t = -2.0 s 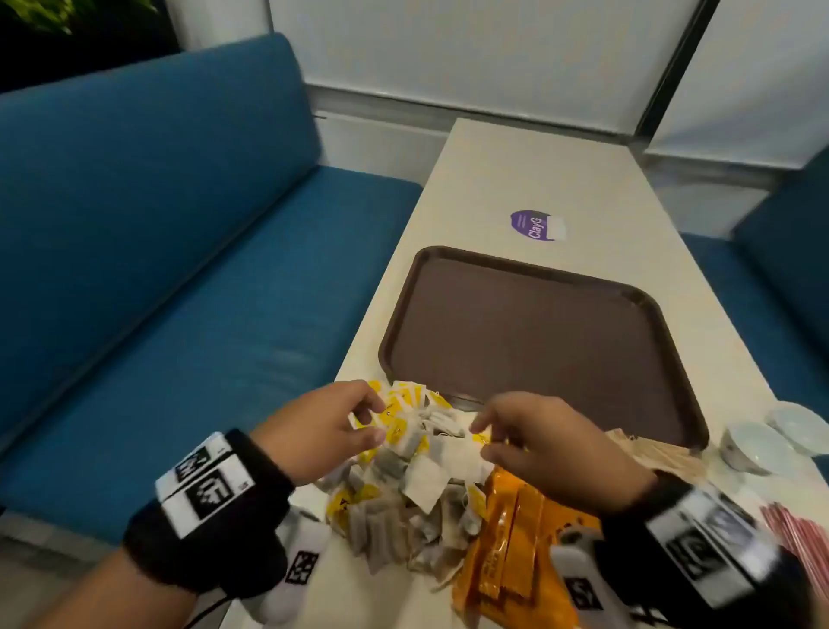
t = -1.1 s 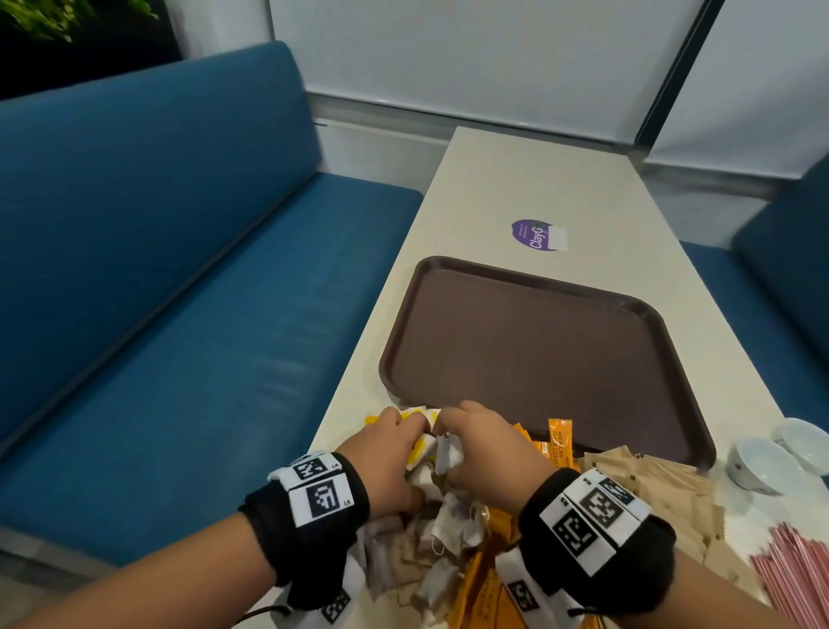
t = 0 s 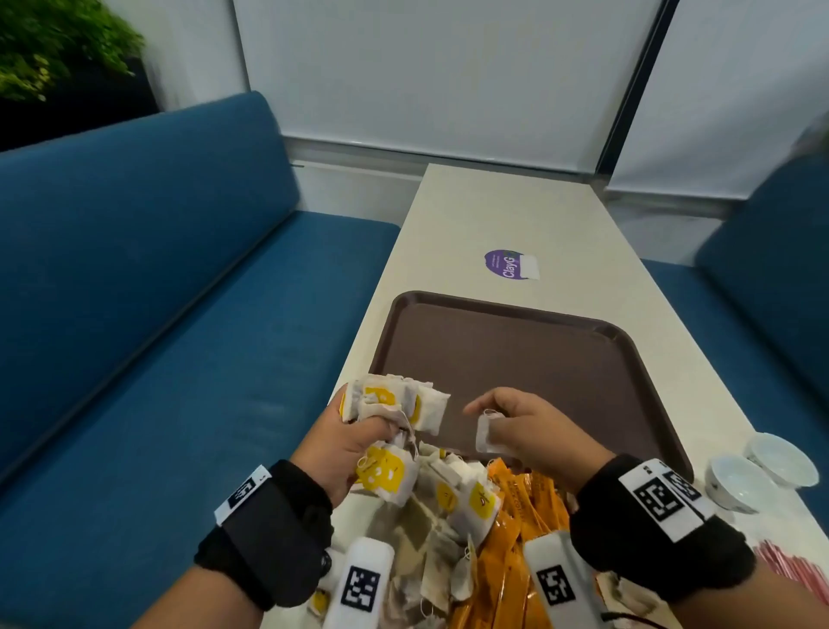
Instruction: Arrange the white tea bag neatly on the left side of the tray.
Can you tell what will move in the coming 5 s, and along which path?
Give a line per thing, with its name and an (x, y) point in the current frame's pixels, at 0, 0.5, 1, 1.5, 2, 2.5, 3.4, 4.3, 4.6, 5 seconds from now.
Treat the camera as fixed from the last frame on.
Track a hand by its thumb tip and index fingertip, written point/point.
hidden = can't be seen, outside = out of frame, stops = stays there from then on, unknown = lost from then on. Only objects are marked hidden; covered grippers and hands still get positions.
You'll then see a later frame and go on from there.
bunch of white tea bags: (391, 425) (405, 412) (405, 419) (359, 395) (345, 371) (354, 360) (365, 366) (357, 374) (354, 372) (350, 376)
white tea bag with yellow tag: (490, 433) (461, 461) (468, 458) (479, 373) (441, 315) (427, 294) (396, 273) stops
white tea bag with yellow tag: hidden hidden hidden hidden hidden hidden hidden (411, 315) (425, 301) (423, 297)
left hand: (400, 431)/(402, 388) (418, 407)/(418, 386) (417, 417)/(402, 392) (376, 390)/(378, 371) (362, 361)/(363, 351) (367, 357)/(371, 342) (377, 360)/(380, 340) (371, 364)/(369, 347) stops
right hand: (490, 426)/(463, 413) (421, 488)/(422, 463) (417, 478)/(436, 456) (478, 367)/(480, 349) (453, 311)/(438, 318) (433, 299)/(434, 304) (397, 285)/(406, 295) (416, 335)/(410, 318) (421, 304)/(416, 297) (425, 299)/(427, 305)

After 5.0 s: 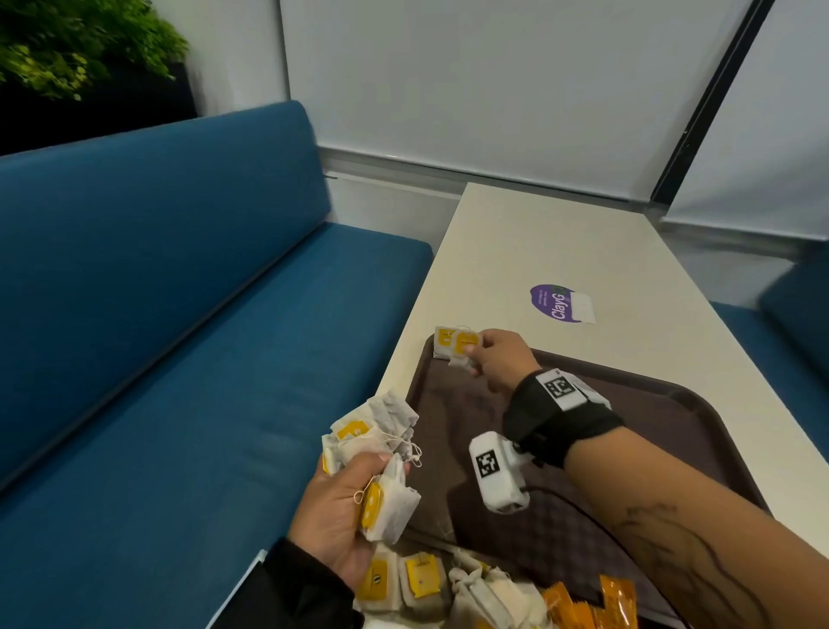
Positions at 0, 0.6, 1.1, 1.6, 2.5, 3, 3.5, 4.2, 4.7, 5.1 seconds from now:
bunch of white tea bags: (373, 457) (378, 461) (390, 459) (405, 481) (368, 461) (371, 470) (377, 470) (425, 515) (404, 496) (382, 481)
white tea bag with yellow tag: (465, 346) (443, 346) (444, 339) stops
white tea bag with yellow tag: hidden hidden (415, 415) (450, 446) (447, 380) (442, 351) stops
white tea bag with yellow tag: hidden hidden hidden hidden hidden hidden (362, 437) (420, 463) (439, 414) (449, 367)
left hand: (395, 443)/(396, 427) (396, 454)/(397, 429) (410, 453)/(411, 425) (430, 468)/(431, 429) (388, 448)/(390, 426) (385, 459)/(388, 433) (395, 462)/(397, 433) (460, 496)/(453, 450) (426, 491)/(429, 454) (401, 475)/(402, 450)
right hand: (466, 347)/(469, 357) (443, 337)/(453, 326) (436, 345)/(441, 354) (465, 435)/(440, 411) (459, 379)/(464, 378) (450, 356)/(452, 350) (451, 350)/(459, 350) (416, 446)/(416, 443) (445, 393)/(440, 377) (460, 361)/(457, 361)

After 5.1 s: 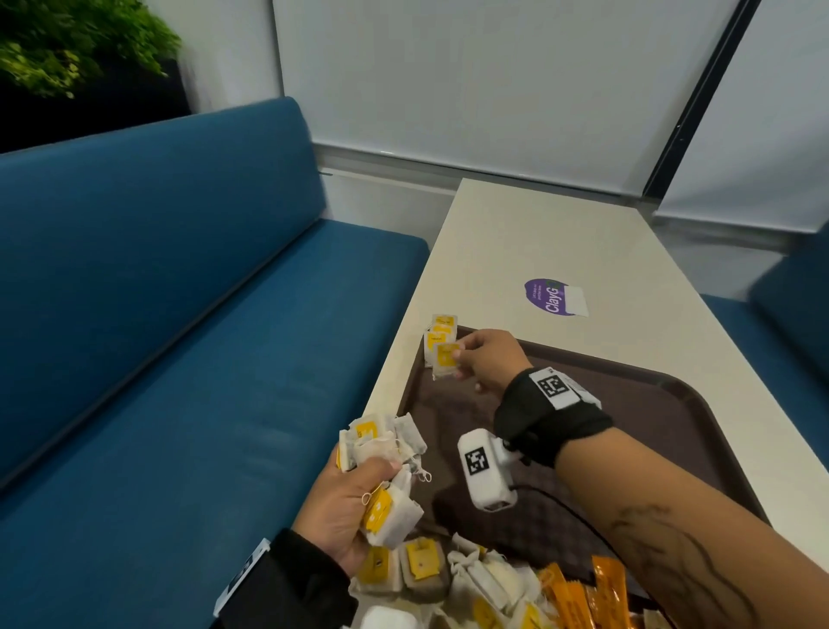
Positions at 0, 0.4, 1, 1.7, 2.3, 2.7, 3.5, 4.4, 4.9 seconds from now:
bunch of white tea bags: (382, 469) (378, 467) (398, 470) (409, 492) (381, 477) (371, 473) (418, 493) (384, 499) (379, 486)
white tea bag with yellow tag: hidden hidden (387, 428) (454, 426) (463, 358) (437, 365) (431, 364) (431, 364) hidden
white tea bag with yellow tag: hidden hidden hidden hidden (366, 435) (356, 432) (411, 443) (453, 370) (431, 372)
left hand: (400, 463)/(401, 440) (395, 463)/(397, 435) (416, 468)/(414, 435) (439, 483)/(441, 443) (400, 466)/(405, 440) (391, 463)/(394, 435) (447, 488)/(450, 449) (405, 487)/(407, 460) (399, 476)/(399, 448)
right hand: (456, 354)/(453, 354) (439, 347)/(442, 343) (414, 379)/(418, 377) (472, 446)/(456, 415) (459, 358)/(454, 370) (432, 367)/(431, 358) (394, 416)/(414, 420) (461, 357)/(465, 359) (434, 351)/(437, 351)

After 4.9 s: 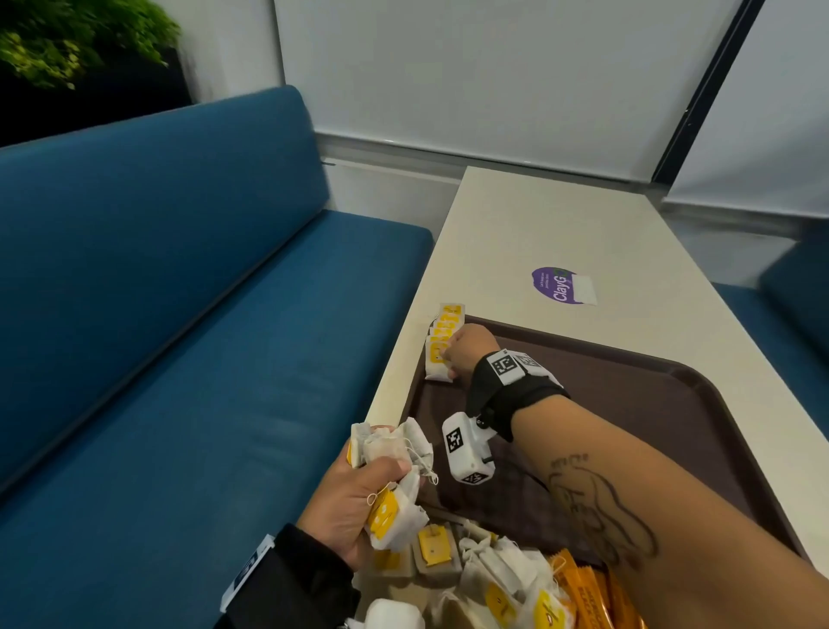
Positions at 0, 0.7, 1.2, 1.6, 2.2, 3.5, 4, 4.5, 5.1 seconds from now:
bunch of white tea bags: (390, 475) (394, 476) (390, 470) (404, 470) (417, 503) (407, 473) (388, 465) (402, 460) (420, 475)
white tea bag with yellow tag: hidden hidden hidden (431, 422) (461, 432) (457, 361) (439, 362) stops
left hand: (410, 465)/(409, 437) (412, 465)/(411, 438) (410, 460)/(408, 430) (430, 455)/(428, 422) (462, 495)/(457, 432) (427, 449)/(428, 417) (410, 438)/(411, 406) (421, 427)/(421, 405) (441, 440)/(451, 415)
right hand: (442, 340)/(445, 341) (426, 371)/(448, 353) (433, 361)/(453, 352) (430, 428)/(427, 409) (463, 427)/(472, 422) (461, 356)/(467, 363) (447, 347)/(450, 342) (432, 421)/(447, 419) (424, 472)/(457, 457)

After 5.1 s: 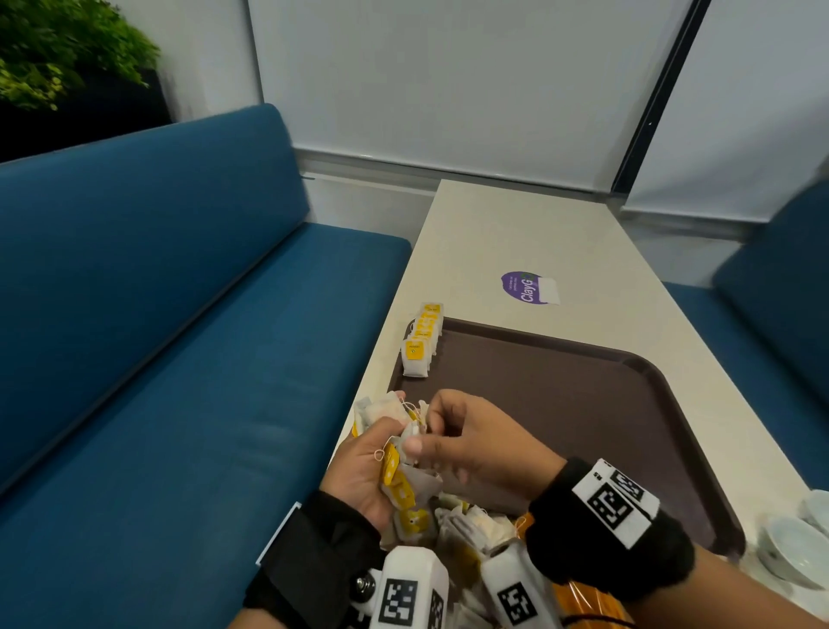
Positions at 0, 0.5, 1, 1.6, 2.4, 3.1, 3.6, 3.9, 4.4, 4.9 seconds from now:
bunch of white tea bags: (398, 449) (399, 447) (395, 446) (371, 450) (369, 450) (372, 436) (347, 425) (326, 421) (348, 432) (358, 430)
white tea bag with yellow tag: (418, 418) (432, 422) (425, 400) (421, 372) (413, 371) (412, 359) (412, 359) (412, 359) hidden hidden
white tea bag with yellow tag: hidden hidden hidden hidden hidden (392, 467) (392, 469) (408, 411) (412, 373) (411, 364)
left hand: (415, 419)/(423, 396) (414, 417)/(422, 387) (410, 412)/(417, 389) (381, 418)/(380, 401) (380, 421)/(381, 401) (385, 404)/(383, 382) (371, 407)/(367, 402) (348, 402)/(339, 397) (368, 418)/(360, 409) (378, 407)/(376, 400)
right hand: (400, 443)/(429, 430) (427, 404)/(424, 404) (423, 430)/(422, 376) (425, 365)/(419, 364) (412, 375)/(414, 355) (393, 435)/(402, 410) (394, 475)/(406, 462) (411, 419)/(423, 410) (416, 361)/(422, 363) (382, 385)/(411, 384)

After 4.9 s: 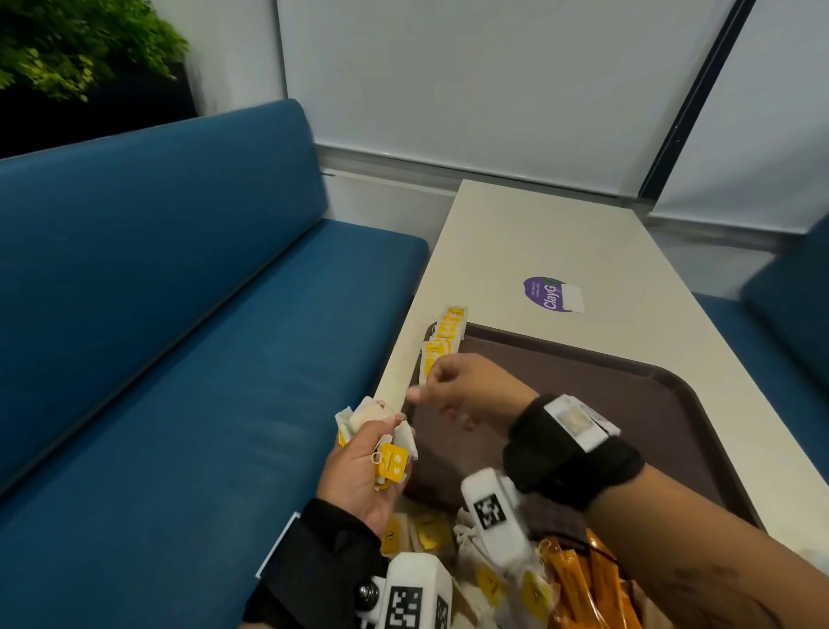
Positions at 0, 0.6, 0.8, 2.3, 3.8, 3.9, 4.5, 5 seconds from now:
bunch of white tea bags: (377, 440) (391, 453) (393, 453) (412, 465) (391, 467) (392, 469) (411, 465) (438, 473)
white tea bag with yellow tag: (394, 460) (416, 483) (420, 488) (432, 373) stops
left hand: (398, 416)/(397, 410) (410, 417)/(435, 419) (414, 423)/(436, 420) (439, 451)/(443, 431) (406, 430)/(408, 434) (407, 432)/(409, 436) (405, 415)/(428, 418) (416, 412)/(452, 408)
right hand: (403, 393)/(433, 393) (416, 481)/(405, 459) (415, 475)/(412, 464) (408, 400)/(424, 405) (436, 387)/(439, 386) (438, 381)/(441, 381) (452, 379)/(446, 363) (425, 523)/(419, 454)

